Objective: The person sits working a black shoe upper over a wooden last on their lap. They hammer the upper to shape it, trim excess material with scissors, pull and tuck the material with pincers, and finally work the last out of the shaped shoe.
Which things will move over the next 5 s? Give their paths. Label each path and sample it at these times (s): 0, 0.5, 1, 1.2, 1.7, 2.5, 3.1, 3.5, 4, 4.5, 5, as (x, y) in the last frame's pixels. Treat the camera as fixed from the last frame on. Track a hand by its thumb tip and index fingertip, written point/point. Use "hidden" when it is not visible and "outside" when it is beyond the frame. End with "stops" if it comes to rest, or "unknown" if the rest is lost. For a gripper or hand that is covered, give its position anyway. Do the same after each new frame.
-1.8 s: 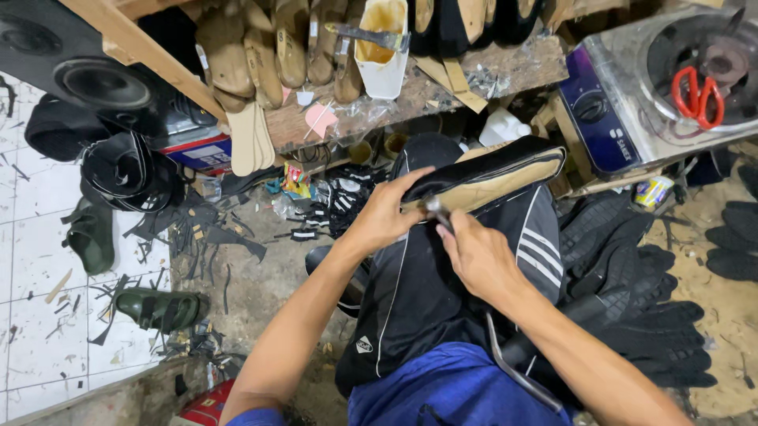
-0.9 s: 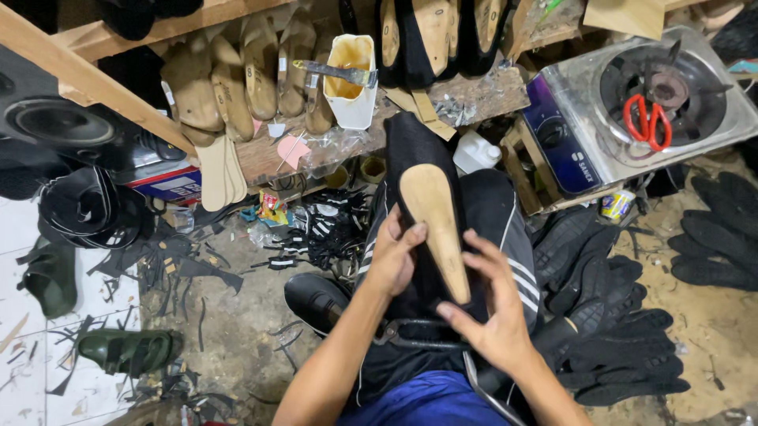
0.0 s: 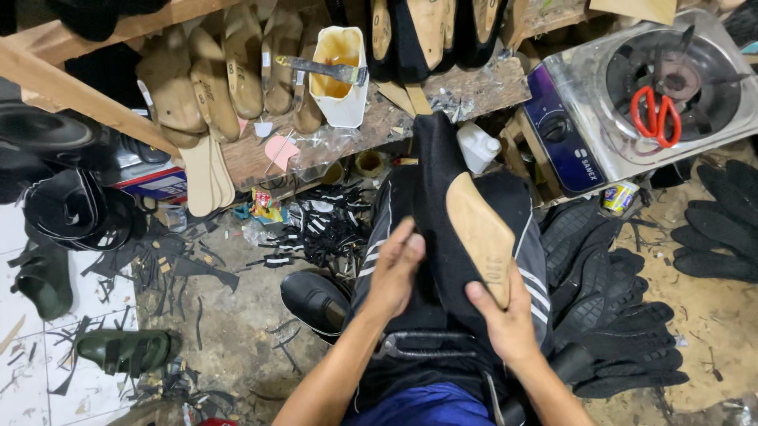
black shoe upper on wooden last: (459, 219) (425, 227) (495, 206) (511, 201) (510, 205) (502, 213) (500, 217) (489, 217) (493, 211) (490, 209) (484, 209)
metal pincers with black handles: (420, 346) (420, 346) (462, 318) (568, 246) (591, 178) (578, 252) (564, 239) (542, 240) (540, 235) (524, 230) (520, 224)
left hand: (419, 234)/(417, 208) (421, 198)/(413, 162) (516, 201)/(525, 146) (524, 203)/(532, 151) (505, 195)/(522, 164) (522, 225)/(532, 181) (521, 227)/(537, 182) (514, 223)/(526, 176) (506, 222)/(526, 171) (499, 220)/(524, 167) (493, 221)/(512, 163)
right hand: (469, 287)/(474, 246) (440, 313)/(433, 298) (464, 333)/(445, 308) (533, 262)/(537, 239) (542, 190)/(567, 184) (570, 270)/(551, 266) (546, 258)/(537, 261) (523, 237)/(517, 238) (523, 260)/(532, 248) (544, 268)/(546, 243) (542, 249)/(545, 235)

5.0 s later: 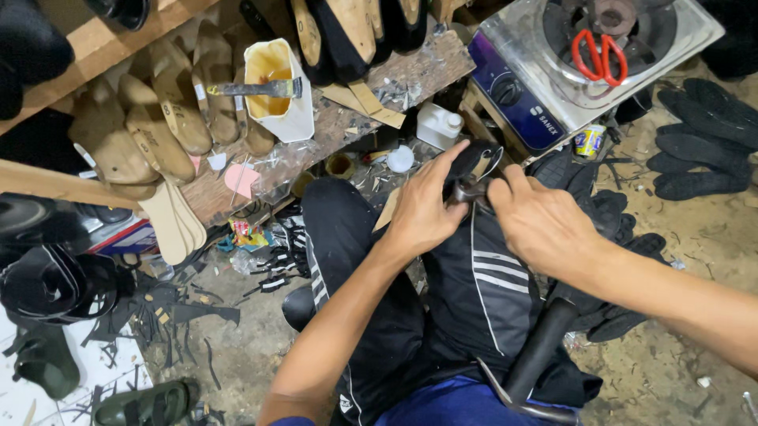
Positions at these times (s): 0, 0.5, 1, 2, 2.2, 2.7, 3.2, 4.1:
black shoe upper on wooden last: (448, 189) (450, 195) (450, 200) (450, 209) (450, 212) (449, 214) (449, 213) (450, 225)
metal pincers with black handles: (486, 195) (490, 193) (489, 195) (496, 195) (497, 196) (501, 200) (507, 200) (478, 246)
left hand: (460, 198)/(463, 138) (452, 183)/(455, 143) (455, 183)/(458, 148) (463, 178)/(469, 154) (465, 179)/(472, 153) (469, 180)/(478, 158) (470, 182)/(479, 162) (461, 183)/(476, 159)
right hand: (514, 214)/(513, 200) (519, 209)/(519, 196) (522, 220)/(517, 198) (504, 213)/(518, 199) (526, 216)/(524, 199) (524, 219)/(522, 199) (504, 223)/(514, 209) (470, 279)/(474, 277)

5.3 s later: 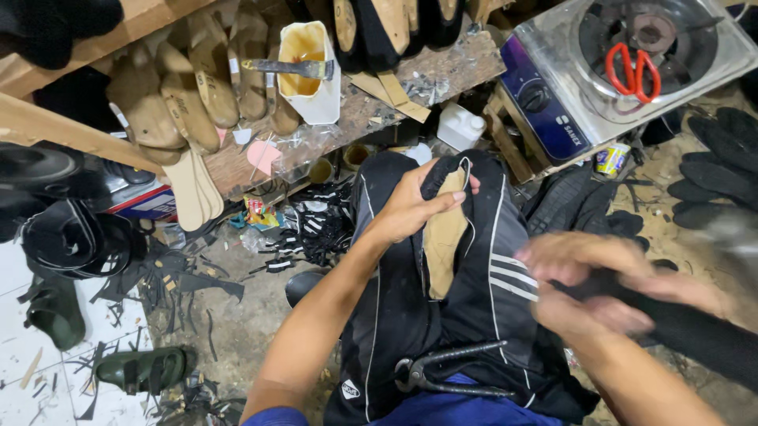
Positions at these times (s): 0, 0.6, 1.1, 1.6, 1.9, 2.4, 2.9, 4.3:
curved-head hammer with black handle: (693, 329) (529, 213) (495, 225) (504, 277) (498, 280) (496, 224) (543, 214) (529, 390)
left hand: (461, 196)/(467, 174) (458, 201)/(462, 169) (456, 198)/(463, 158) (399, 154)/(467, 158) (395, 157)/(464, 158) (462, 204)/(462, 168) (457, 204)/(457, 170) (385, 177)/(445, 154)
right hand: (528, 251)/(527, 237) (495, 218)/(500, 202) (481, 243)/(491, 227) (477, 266)/(491, 246) (489, 270)/(490, 247) (484, 241)/(487, 221) (504, 209)/(504, 206) (458, 324)/(470, 263)

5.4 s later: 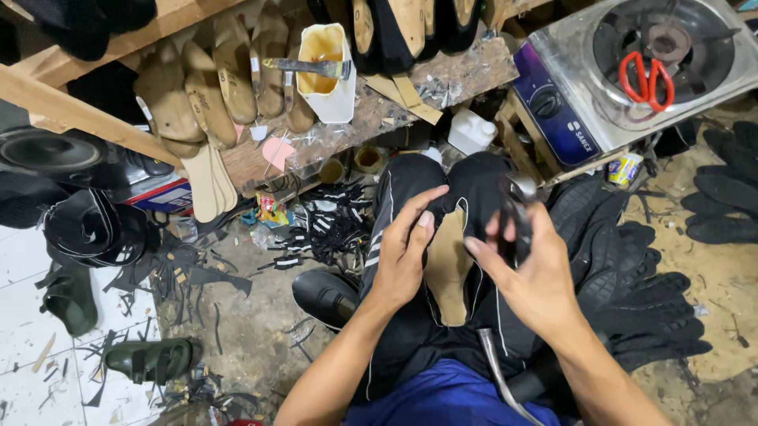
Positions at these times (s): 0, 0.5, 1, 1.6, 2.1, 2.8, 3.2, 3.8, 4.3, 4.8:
black shoe upper on wooden last: (448, 258) (441, 264) (436, 213) (458, 210) (421, 191) (434, 207) (426, 210) (426, 212) (425, 217) (419, 219)
metal pincers with black handles: (518, 219) (486, 208) (511, 227) (541, 208) (459, 188) (461, 217) (457, 229) (448, 235) (442, 248) (435, 260)
left hand: (433, 218)/(443, 190) (444, 223)/(439, 204) (455, 197)/(447, 147) (476, 204)/(480, 152) (425, 178)/(424, 126) (420, 184)/(432, 129) (417, 192)/(413, 120) (410, 199)/(409, 128) (407, 212)/(408, 147) (399, 221)/(399, 164)
right hand: (472, 247)/(500, 232) (460, 229)/(482, 225) (512, 255)/(509, 250) (536, 250)/(538, 216) (447, 209)/(457, 194) (475, 226)/(477, 202) (459, 229)/(472, 210) (460, 240)/(463, 225) (445, 253)/(456, 238) (431, 272)/(446, 254)

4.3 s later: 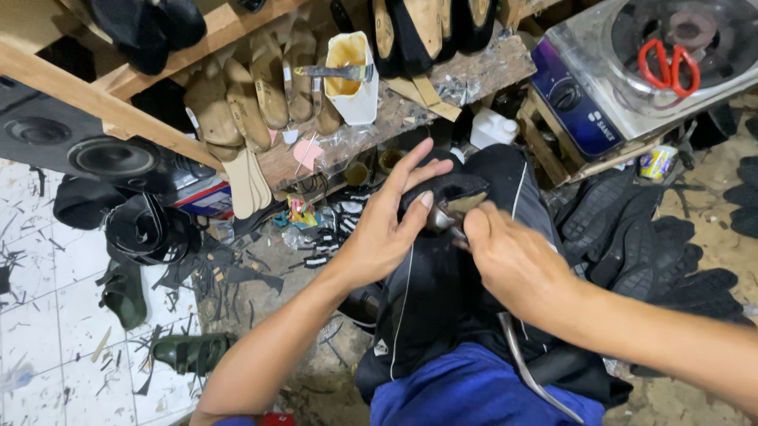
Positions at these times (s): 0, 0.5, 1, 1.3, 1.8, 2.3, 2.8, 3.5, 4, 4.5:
black shoe upper on wooden last: (445, 201) (441, 204) (431, 206) (429, 207) (422, 205) (452, 228) (480, 234) (478, 242) stops
metal pincers with black handles: (462, 227) (455, 240) (445, 243) (436, 251) (418, 309) (443, 355) stops
curved-head hammer with black handle: (553, 367) (553, 367) (553, 367) (553, 367) (553, 367) (552, 373) outside (550, 207) (535, 212) (549, 215)
left hand: (429, 198)/(429, 137) (421, 207)/(421, 154) (410, 216)/(409, 178) (405, 222)/(401, 184) (399, 232)/(400, 199) (462, 201)/(457, 178) (465, 140)/(507, 177) (458, 149)/(500, 181) stops
right hand: (467, 238)/(477, 223) (453, 257)/(468, 240) (434, 268)/(442, 266) (425, 268)/(438, 265) (419, 336)/(428, 319) (579, 377)/(552, 338) (721, 330)/(663, 298) (534, 236)/(534, 232) (520, 236)/(523, 216) (529, 238)/(530, 231)

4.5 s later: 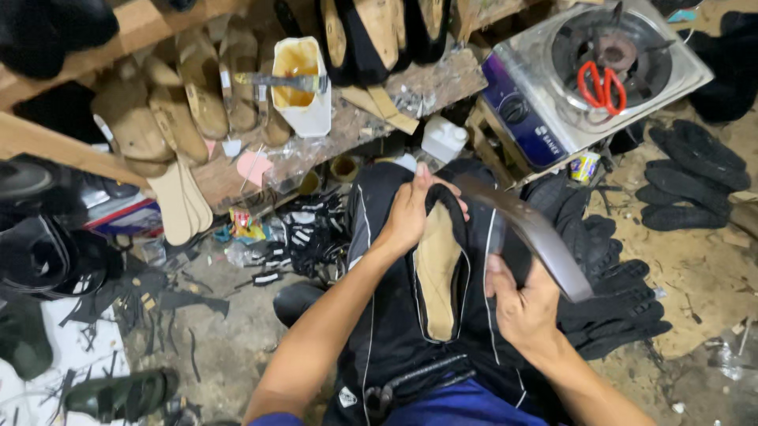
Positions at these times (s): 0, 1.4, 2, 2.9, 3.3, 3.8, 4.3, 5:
black shoe upper on wooden last: (439, 263) (443, 269) (442, 271) (412, 203) (409, 203) (390, 195) (374, 185) (464, 244)
curved-head hammer with black handle: (521, 246) (524, 246) (480, 226) (583, 174) (536, 170) (519, 128) (477, 225) (520, 388)
left hand: (418, 165)/(456, 198) (417, 171)/(461, 207) (417, 173)/(444, 187) (434, 203)/(423, 157) (419, 194)/(399, 158) (387, 177)/(371, 146) (357, 163)/(342, 144) (394, 190)/(418, 157)
right hand: (491, 255)/(491, 248) (502, 267)/(504, 248) (464, 251)/(478, 228) (563, 220)/(550, 175) (497, 198)/(494, 156) (488, 159)/(478, 160) (473, 255)/(468, 236) (511, 308)/(488, 254)

